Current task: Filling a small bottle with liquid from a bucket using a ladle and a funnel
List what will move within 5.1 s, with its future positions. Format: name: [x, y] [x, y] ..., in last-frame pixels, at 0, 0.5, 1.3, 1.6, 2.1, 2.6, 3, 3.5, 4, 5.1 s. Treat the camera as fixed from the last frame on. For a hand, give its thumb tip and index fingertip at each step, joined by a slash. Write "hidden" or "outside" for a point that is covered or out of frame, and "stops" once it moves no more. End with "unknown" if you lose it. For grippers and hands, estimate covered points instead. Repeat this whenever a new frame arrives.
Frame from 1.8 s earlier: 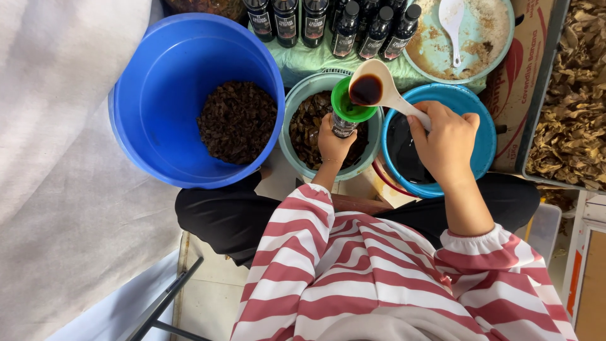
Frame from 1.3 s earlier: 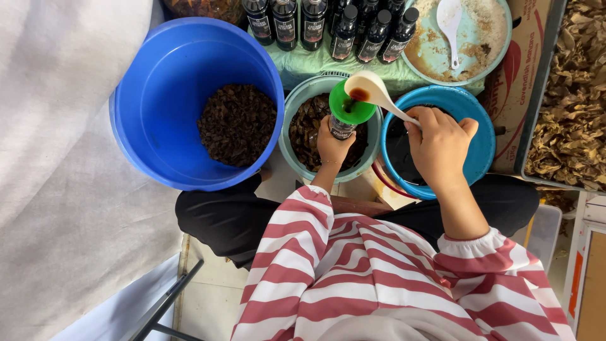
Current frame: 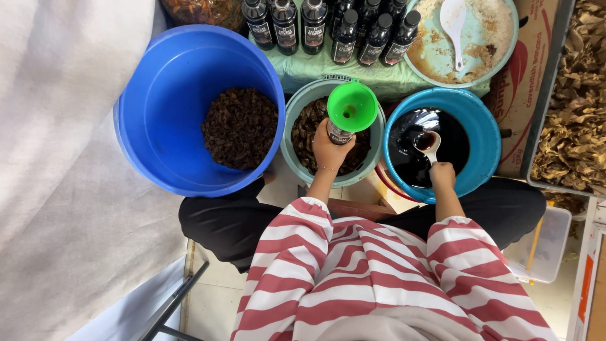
white plastic ladle: [430, 149] [434, 111] [383, 101] [383, 103] [384, 101] [387, 101] [385, 102] [426, 94] [447, 155] [432, 94]
right hand: [438, 163]/[437, 166] [454, 128]/[456, 134] [410, 118]/[424, 116] [408, 119]/[422, 118] [410, 119]/[424, 118] [413, 118]/[429, 119] [416, 120]/[428, 124] [433, 124]/[441, 123] [442, 173]/[452, 173] [453, 115]/[456, 119]

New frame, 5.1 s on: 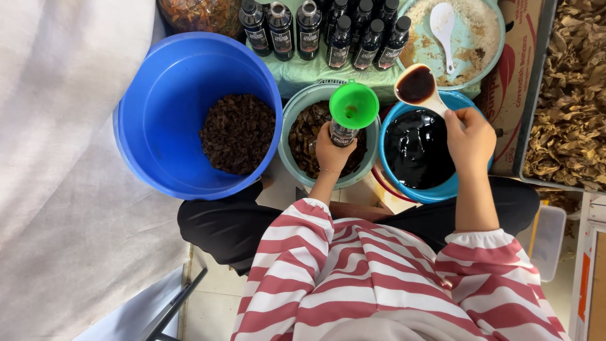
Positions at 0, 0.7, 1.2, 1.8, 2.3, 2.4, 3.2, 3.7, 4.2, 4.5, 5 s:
white plastic ladle: [426, 95] [383, 101] [384, 99] [387, 97] [403, 88] [416, 88] [418, 145] [430, 94] [387, 101] stops
right hand: [447, 114]/[450, 118] [405, 120]/[419, 118] [408, 117]/[423, 118] [412, 116]/[427, 120] [416, 117]/[432, 118] [424, 118]/[434, 119] [426, 164]/[426, 164] [449, 122]/[451, 122] [416, 121]/[425, 122] [409, 125]/[418, 122] [410, 123]/[419, 122]

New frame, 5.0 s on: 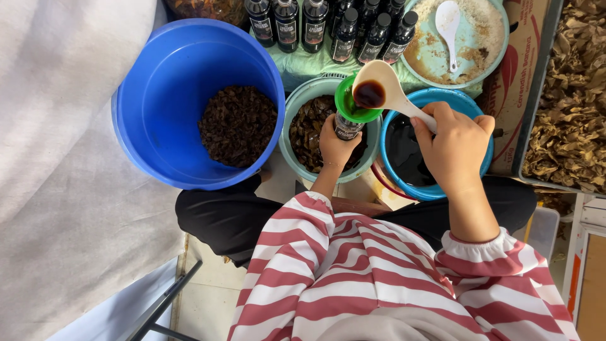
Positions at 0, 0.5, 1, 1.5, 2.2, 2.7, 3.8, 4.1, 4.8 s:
white plastic ladle: [392, 96] [386, 93] [426, 103] [431, 155] [432, 131] [423, 89] [388, 100] [389, 97] [392, 96]
right hand: [418, 117]/[428, 116] [418, 117]/[425, 116] [434, 129]/[438, 128] [436, 173]/[445, 167] [441, 149]/[444, 151] [448, 108]/[456, 113] [411, 115]/[427, 119] stops

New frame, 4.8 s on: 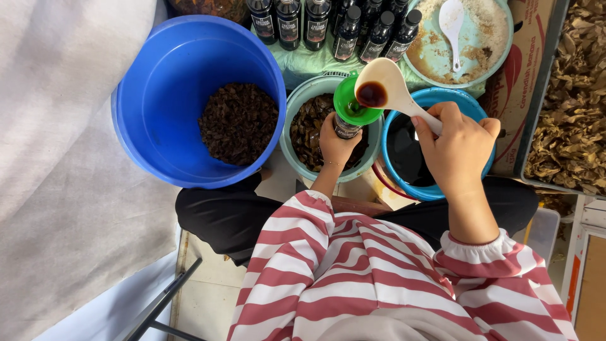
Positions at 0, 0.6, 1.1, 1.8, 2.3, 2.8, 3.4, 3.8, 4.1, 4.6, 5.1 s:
white plastic ladle: [396, 95] [397, 93] [398, 92] [392, 93] [431, 114] [421, 151] [435, 118] [431, 90] [405, 93] [403, 92] [403, 88]
right hand: [419, 114]/[435, 118] [420, 113]/[437, 119] [422, 112]/[438, 119] [420, 116]/[434, 123] [434, 135]/[441, 134] [431, 170]/[435, 165] [448, 140]/[451, 142] [459, 111]/[469, 114] [429, 112]/[444, 117] [425, 110]/[442, 116] [427, 108]/[444, 114]

